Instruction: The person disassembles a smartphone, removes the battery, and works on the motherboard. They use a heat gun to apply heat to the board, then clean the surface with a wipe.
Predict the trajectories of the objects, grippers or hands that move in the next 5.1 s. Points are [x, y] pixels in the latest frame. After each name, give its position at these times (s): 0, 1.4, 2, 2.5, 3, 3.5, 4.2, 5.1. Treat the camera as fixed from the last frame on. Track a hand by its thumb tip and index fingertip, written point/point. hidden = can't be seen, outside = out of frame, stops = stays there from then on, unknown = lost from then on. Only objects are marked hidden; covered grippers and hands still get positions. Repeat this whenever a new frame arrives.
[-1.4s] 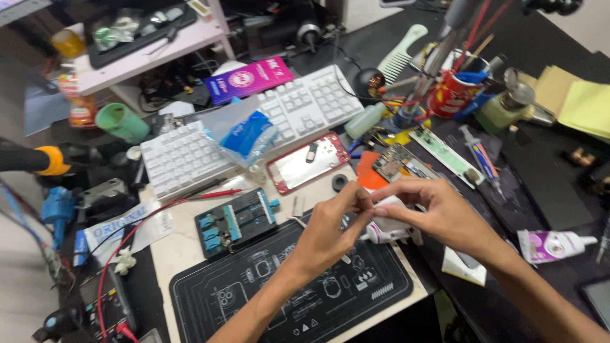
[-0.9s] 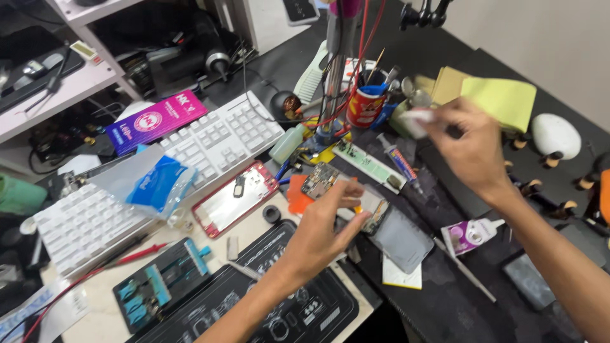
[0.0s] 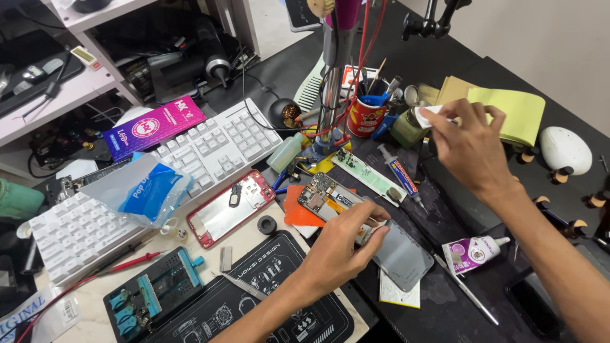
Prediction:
white folded wipe: [426, 115] [427, 116] [422, 118] [417, 119] [328, 202] [154, 335] [164, 319] [203, 272]
black and teal PCB holder with small board: [155, 293] [155, 293] [155, 293] [155, 293] [155, 293] [159, 298] [167, 298] [165, 299]
left hand: [387, 231]/[384, 217] [378, 239]/[376, 229] [369, 243]/[366, 233] [311, 262]/[309, 253] [149, 326]/[154, 314] outside/[83, 329] outside/[107, 336] outside/[89, 331]
right hand: [435, 132]/[423, 112] [435, 131]/[418, 116] [434, 132]/[417, 119] [429, 134]/[417, 124] [342, 206]/[339, 196] [189, 333]/[142, 332] [191, 323]/[151, 317] [211, 276]/[203, 270]

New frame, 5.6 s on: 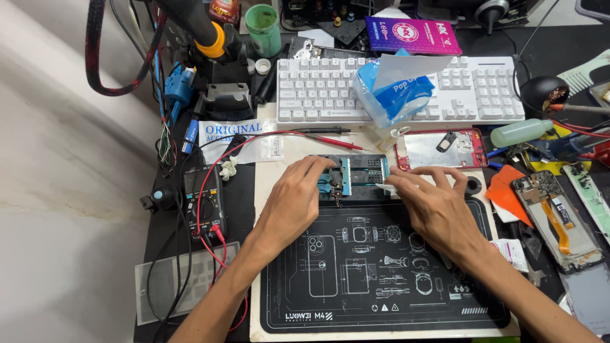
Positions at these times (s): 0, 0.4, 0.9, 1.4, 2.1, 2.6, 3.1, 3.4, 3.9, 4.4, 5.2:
white folded wipe: [387, 188] [386, 195] [383, 198] [383, 197] [338, 201] [345, 199] [342, 207] [342, 208] [357, 201] [361, 218] [362, 216]
left hand: [310, 186]/[330, 164] [310, 186]/[328, 164] [314, 185]/[328, 166] [312, 184]/[328, 164] [311, 186]/[326, 166] [311, 187]/[325, 167] [313, 186]/[328, 164] [313, 187]/[327, 164] [314, 188]/[328, 166] [321, 206]/[338, 161] [338, 216]/[339, 171]
right hand: [402, 196]/[390, 178] [405, 206]/[390, 188] [402, 208]/[388, 194] [402, 208]/[388, 193] [361, 220]/[335, 195] [370, 212]/[345, 188] [360, 224]/[340, 198] [358, 225]/[340, 199] [363, 215]/[353, 202] [366, 216]/[354, 219] [367, 209]/[352, 212]

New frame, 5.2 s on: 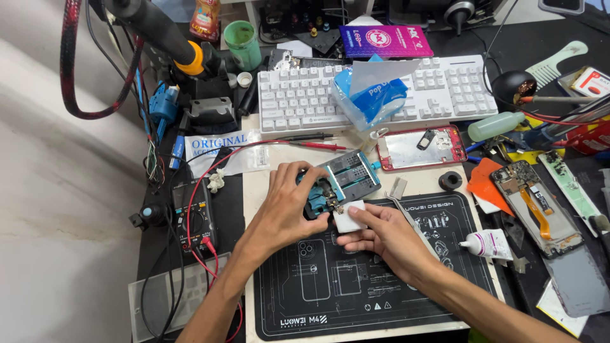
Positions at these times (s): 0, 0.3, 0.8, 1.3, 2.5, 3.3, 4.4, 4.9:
white folded wipe: [349, 217] [354, 216] [353, 217] [347, 223] [349, 223] [356, 216] [365, 208] [395, 188]
right hand: [353, 209]/[340, 214] [354, 201]/[342, 215] [361, 201]/[345, 214] [344, 208]/[341, 220] [349, 208]/[343, 219] [355, 217]/[354, 211] [366, 206]/[360, 201] [395, 187]/[384, 182]

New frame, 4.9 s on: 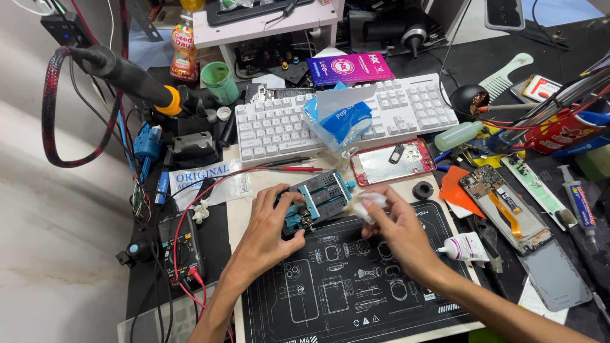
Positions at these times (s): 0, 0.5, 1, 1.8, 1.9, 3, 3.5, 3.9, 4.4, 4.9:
white folded wipe: [368, 205] [395, 179] [365, 166] stops
metal tweezers: hidden [394, 243] [394, 243] hidden hidden hidden hidden [381, 232] [374, 203] [312, 210]
left hand: [303, 235]/[299, 202] [295, 231]/[297, 195] [293, 229]/[292, 193] [292, 212]/[293, 202] [294, 210]/[292, 202] [295, 208]/[293, 203] [296, 210]/[292, 201] [282, 200]/[278, 194] [279, 208]/[278, 199] [278, 215]/[280, 206]
right hand: [368, 204]/[358, 200] [405, 185]/[399, 174] [390, 195]/[390, 173] [365, 216]/[362, 207] [365, 218]/[362, 208] [361, 225]/[360, 215] [364, 221]/[362, 211] [384, 251]/[396, 224] [385, 220]/[385, 199] [322, 212]/[330, 205]

